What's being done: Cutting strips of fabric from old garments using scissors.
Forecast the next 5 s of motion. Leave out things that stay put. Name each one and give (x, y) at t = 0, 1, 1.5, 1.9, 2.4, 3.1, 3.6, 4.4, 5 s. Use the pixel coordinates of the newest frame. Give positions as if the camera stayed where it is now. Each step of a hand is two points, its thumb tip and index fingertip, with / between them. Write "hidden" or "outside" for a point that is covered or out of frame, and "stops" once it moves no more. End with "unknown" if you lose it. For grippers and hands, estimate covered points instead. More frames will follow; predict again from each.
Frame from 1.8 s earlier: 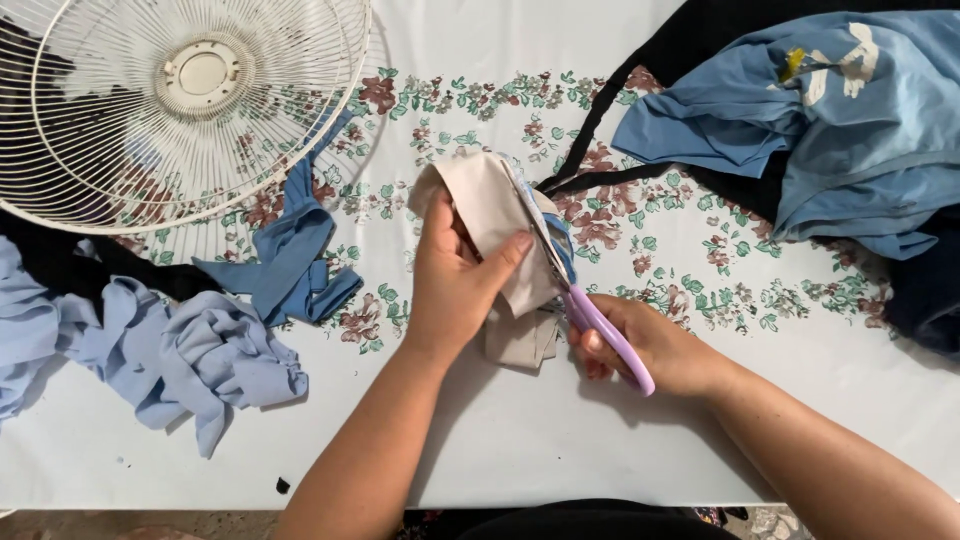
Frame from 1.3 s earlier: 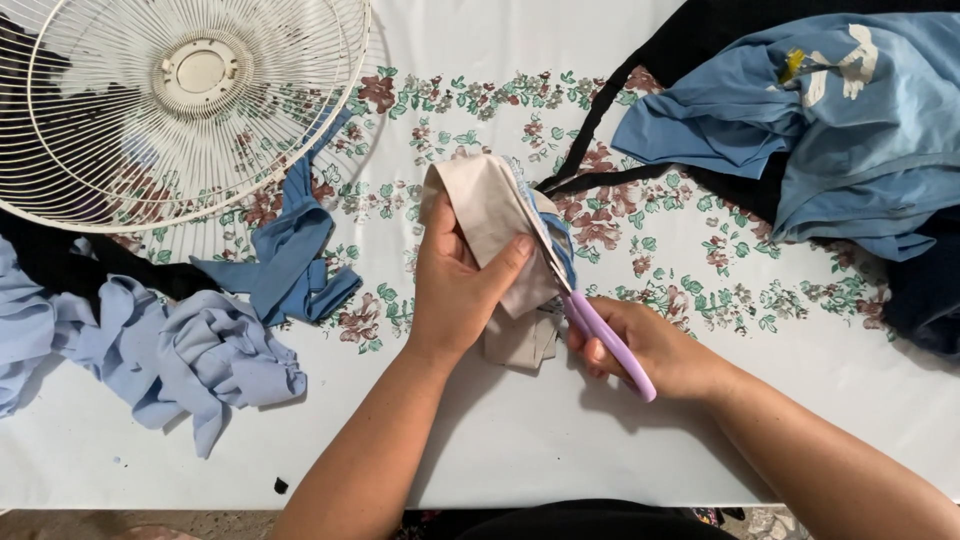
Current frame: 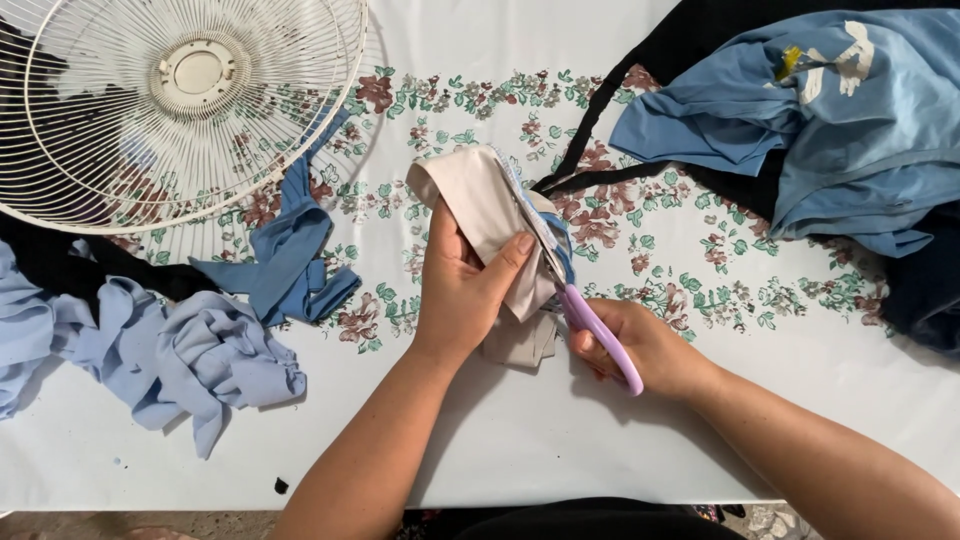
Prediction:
purple-handled scissors: (566, 289) (563, 296) (557, 294) (566, 290) (555, 289) (558, 287) (577, 327) (593, 326) (598, 313)
beige fabric with blue trim: (498, 240) (496, 247) (492, 251) (502, 248) (497, 253) (501, 257) (502, 286) (509, 291) (499, 274)
left hand: (525, 238)/(492, 181) (518, 236)/(505, 218) (481, 211)/(461, 185) (522, 237)/(504, 206) (486, 209)/(476, 188) (500, 220)/(476, 186) (474, 253)/(459, 226) (472, 233)/(471, 232) (442, 188)/(464, 202)
right hand: (571, 338)/(580, 356) (573, 351)/(583, 360) (566, 349)/(581, 361) (570, 340)/(577, 358) (561, 342)/(574, 355) (564, 340)/(572, 353) (599, 363)/(608, 357) (615, 367)/(618, 360) (618, 360)/(637, 351)

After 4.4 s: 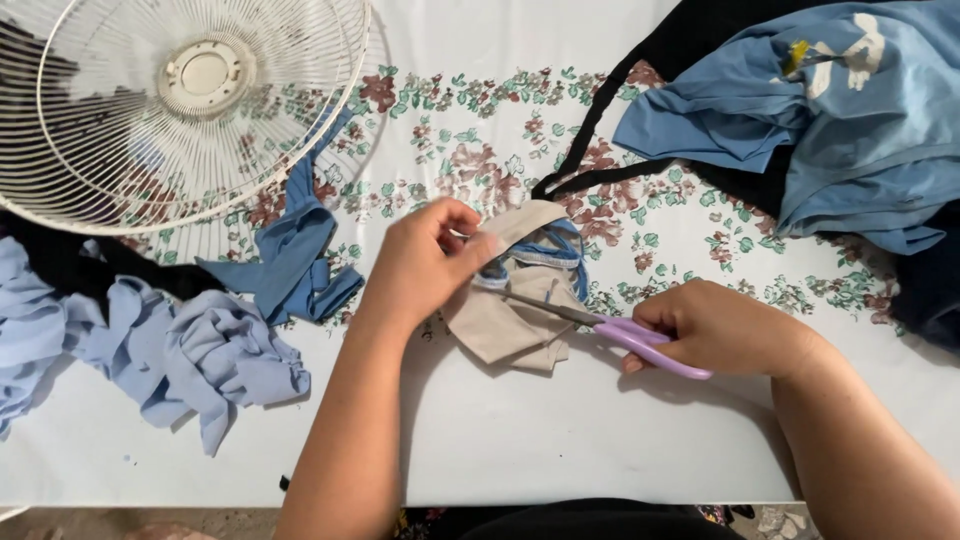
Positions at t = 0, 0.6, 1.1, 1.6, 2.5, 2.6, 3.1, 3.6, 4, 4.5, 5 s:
purple-handled scissors: (598, 322) (604, 310) (596, 270) (587, 275) (615, 241) (632, 231) (658, 232) (781, 165) (644, 226) (640, 219) (747, 153)
beige fabric with blue trim: (513, 288) (503, 271) (496, 235) (500, 227) (502, 253) (505, 257) (510, 241) (512, 248) (543, 246) (549, 238) (584, 230)
left hand: (476, 230)/(476, 229) (446, 185)/(468, 199) (490, 205)/(459, 154) (520, 228)/(466, 162) (470, 209)/(480, 165) (484, 216)/(488, 170) (537, 226)/(544, 218) (492, 208)/(472, 158) (590, 264)/(588, 203) (609, 272)/(611, 246) (492, 195)/(484, 208)
right hand: (621, 363)/(624, 356) (623, 356)/(643, 348) (615, 322)/(621, 330) (594, 326)/(611, 344) (622, 297)/(644, 267) (650, 270)/(668, 248) (659, 275)/(672, 277) (801, 215)/(840, 193) (603, 276)/(619, 241) (612, 264)/(617, 249) (680, 221)/(690, 213)

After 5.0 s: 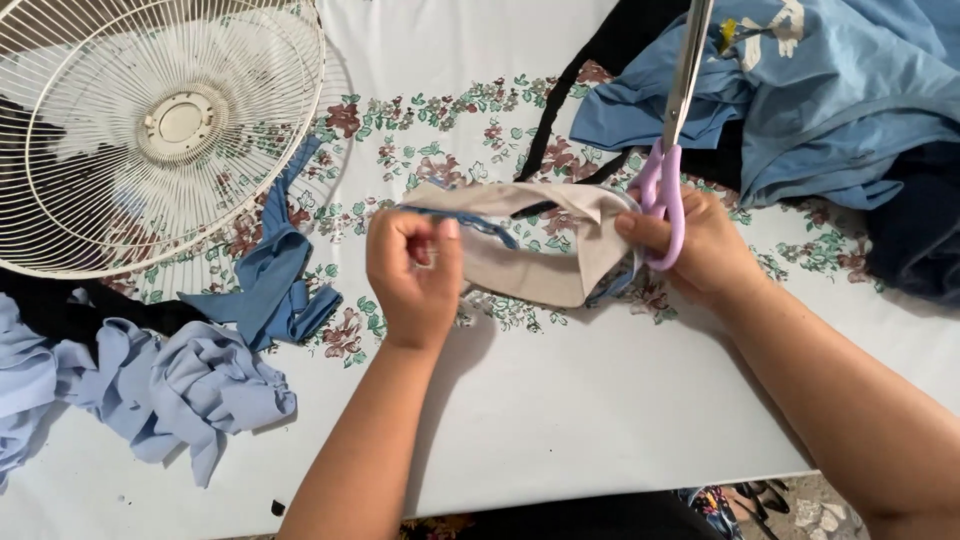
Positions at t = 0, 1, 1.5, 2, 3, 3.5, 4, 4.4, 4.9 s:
purple-handled scissors: (669, 150) (627, 161) (640, 174) (627, 200) (645, 186) (581, 277) (584, 285) (584, 280) (575, 268)
beige fabric with blue trim: (533, 240) (487, 226) (500, 214) (500, 214) (505, 222) (481, 223) stops
left hand: (440, 218)/(435, 231) (520, 237)/(551, 273) (519, 225)/(531, 217) (585, 256)/(577, 234) (592, 255)/(598, 243) (456, 180)/(447, 157) (464, 196)/(454, 178) (474, 199)/(463, 173) (508, 219)/(503, 180)
right hand: (622, 220)/(632, 212) (596, 237)/(592, 237) (608, 242)/(597, 253) (595, 273)/(598, 256) (604, 267)/(610, 239) (602, 337)/(608, 349) (611, 336)/(626, 360) (606, 326)/(623, 352) (593, 319)/(606, 341)

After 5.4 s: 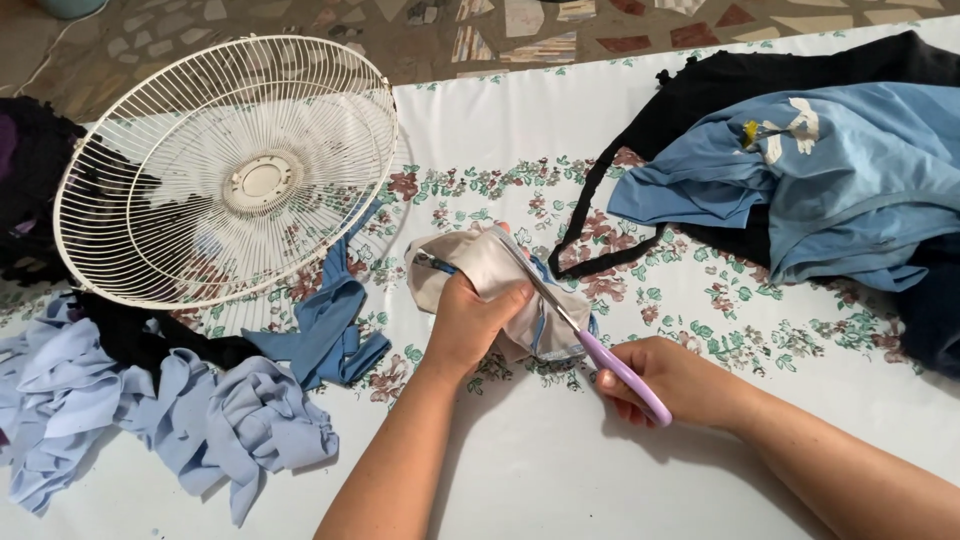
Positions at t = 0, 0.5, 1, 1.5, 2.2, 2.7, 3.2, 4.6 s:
purple-handled scissors: (581, 333) (580, 326) (578, 327) (575, 307) (567, 323) (569, 321) (587, 324) (573, 334)
beige fabric with blue trim: (498, 285) (495, 277) (488, 272) (488, 260) (489, 277) (492, 275) (491, 294) (483, 297)
left hand: (522, 286)/(512, 236) (525, 277)/(508, 243) (525, 276)/(493, 226) (539, 272)/(492, 213) (509, 266)/(465, 222) (530, 282)/(483, 229) (481, 264)/(472, 231) (495, 281)/(457, 237)
right hand: (594, 377)/(613, 400) (593, 373)/(613, 397) (589, 375)/(610, 399) (594, 355)/(612, 379) (580, 367)/(602, 393) (576, 364)/(602, 392) (602, 367)/(625, 358) (581, 377)/(606, 392)

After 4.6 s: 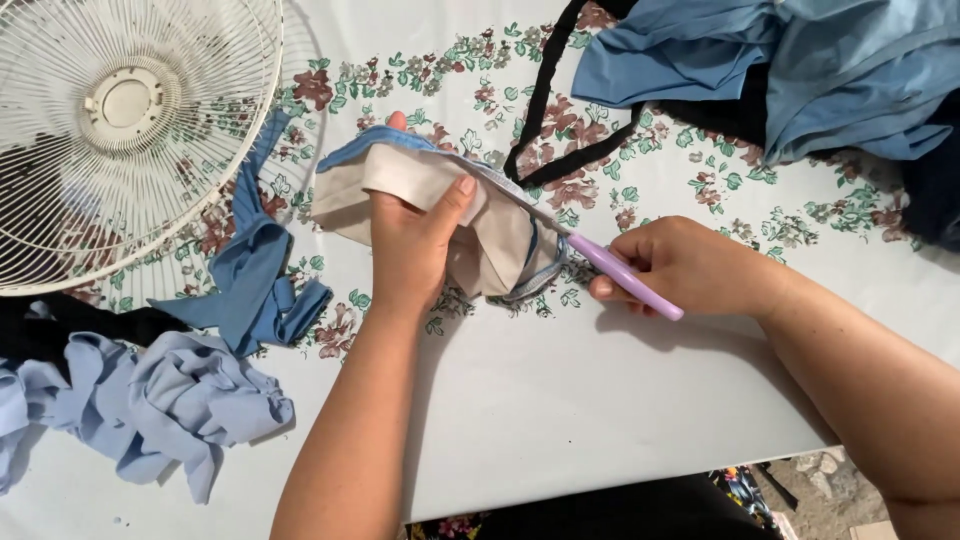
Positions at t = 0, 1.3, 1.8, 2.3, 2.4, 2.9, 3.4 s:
left hand: (463, 181)/(402, 121) (485, 209)/(436, 127) (480, 204)/(463, 183) (488, 204)/(439, 135) (486, 205)/(442, 144) (510, 226)/(437, 138) (473, 198)/(428, 142)
right hand: (583, 291)/(613, 301) (577, 299)/(607, 282) (571, 300)/(603, 282) (565, 294)/(631, 284) (563, 301)/(614, 281) (571, 301)/(621, 284) (576, 293)/(619, 281)

